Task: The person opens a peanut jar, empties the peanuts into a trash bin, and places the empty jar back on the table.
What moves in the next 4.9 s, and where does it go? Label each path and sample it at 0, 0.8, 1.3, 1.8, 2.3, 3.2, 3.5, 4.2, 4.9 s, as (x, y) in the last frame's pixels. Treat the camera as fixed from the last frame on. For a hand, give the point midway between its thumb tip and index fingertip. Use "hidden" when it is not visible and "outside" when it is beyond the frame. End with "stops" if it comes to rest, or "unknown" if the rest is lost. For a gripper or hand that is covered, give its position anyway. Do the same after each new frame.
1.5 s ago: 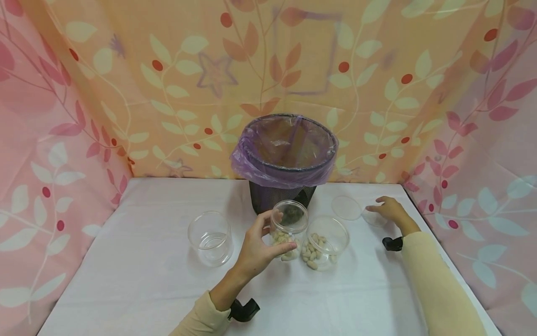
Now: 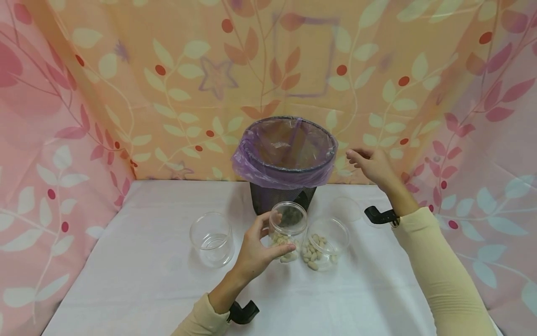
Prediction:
narrow clear plastic jar: (287, 231) (288, 231) (287, 229) (277, 217) (263, 182) (228, 111) (225, 110) (233, 119) (243, 125)
left hand: (286, 231) (287, 232) (286, 230) (276, 217) (260, 180) (227, 108) (223, 108) (233, 120) (244, 125)
right hand: (347, 152) (331, 146) stops

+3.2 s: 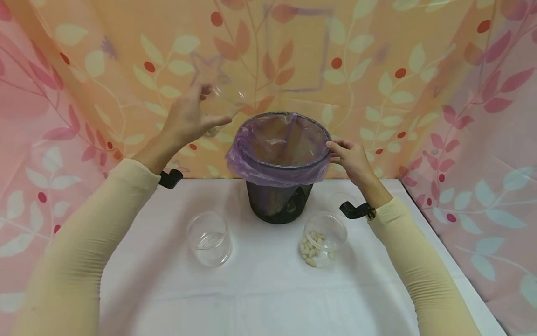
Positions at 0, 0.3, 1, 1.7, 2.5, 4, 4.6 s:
narrow clear plastic jar: (220, 108) (217, 107) (225, 117) (236, 122) (238, 119) (247, 120) (239, 116)
left hand: (219, 105) (215, 106) (226, 117) (237, 123) (238, 117) (249, 125) (244, 113)

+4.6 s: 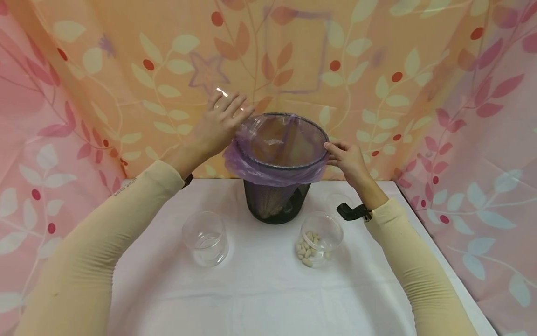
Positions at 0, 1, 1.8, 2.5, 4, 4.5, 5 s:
narrow clear plastic jar: (238, 116) (239, 118) (240, 117) (245, 129) (255, 217) (259, 222) (263, 228)
left hand: (243, 112) (243, 116) (241, 117) (241, 127) (253, 218) (256, 224) (261, 230)

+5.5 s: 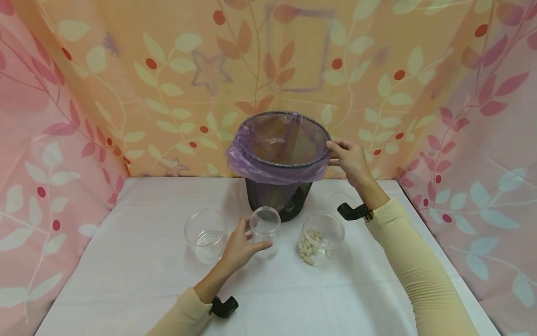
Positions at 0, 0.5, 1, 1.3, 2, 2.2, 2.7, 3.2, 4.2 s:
left hand: (263, 230) (261, 228) (260, 227) (260, 227) (259, 222) (262, 218) (276, 213) (302, 229) (310, 235)
right hand: (326, 143) (326, 144) (326, 143) (326, 143) (336, 150) (337, 158) (338, 183) (346, 208) (335, 235)

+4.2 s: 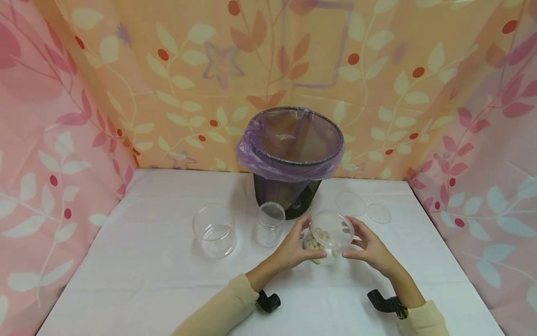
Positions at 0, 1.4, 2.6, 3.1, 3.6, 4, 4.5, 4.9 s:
wide clear jar of peanuts: (327, 238) (328, 238) (327, 237) (327, 237) (328, 239) (329, 240) (333, 234) (333, 228)
wide clear screw lid: (331, 229) (332, 230) (331, 229) (332, 230) (331, 231) (332, 231) (338, 224) (338, 216)
left hand: (318, 234) (324, 234) (322, 233) (324, 234) (323, 235) (325, 235) (331, 230) (329, 223)
right hand: (343, 235) (335, 236) (334, 235) (334, 235) (334, 237) (335, 237) (341, 230) (341, 223)

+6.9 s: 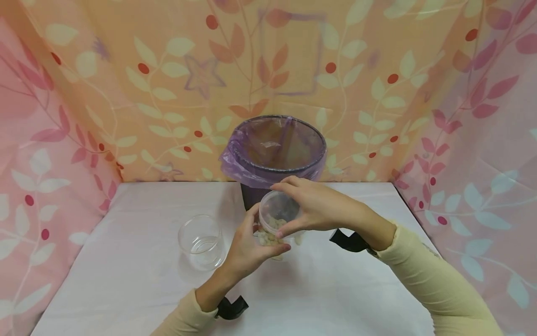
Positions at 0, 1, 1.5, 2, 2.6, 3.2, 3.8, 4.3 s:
wide clear jar of peanuts: (279, 227) (278, 227) (275, 229) (277, 232) (285, 242) (278, 228) (275, 228) (276, 236)
wide clear screw lid: (282, 212) (280, 213) (280, 213) (283, 217) (289, 228) (283, 213) (282, 214) (283, 227)
left hand: (278, 225) (275, 226) (274, 226) (277, 229) (282, 237) (276, 229) (275, 229) (273, 233)
right hand: (273, 212) (269, 215) (273, 221) (269, 223) (281, 240) (271, 216) (271, 220) (274, 233)

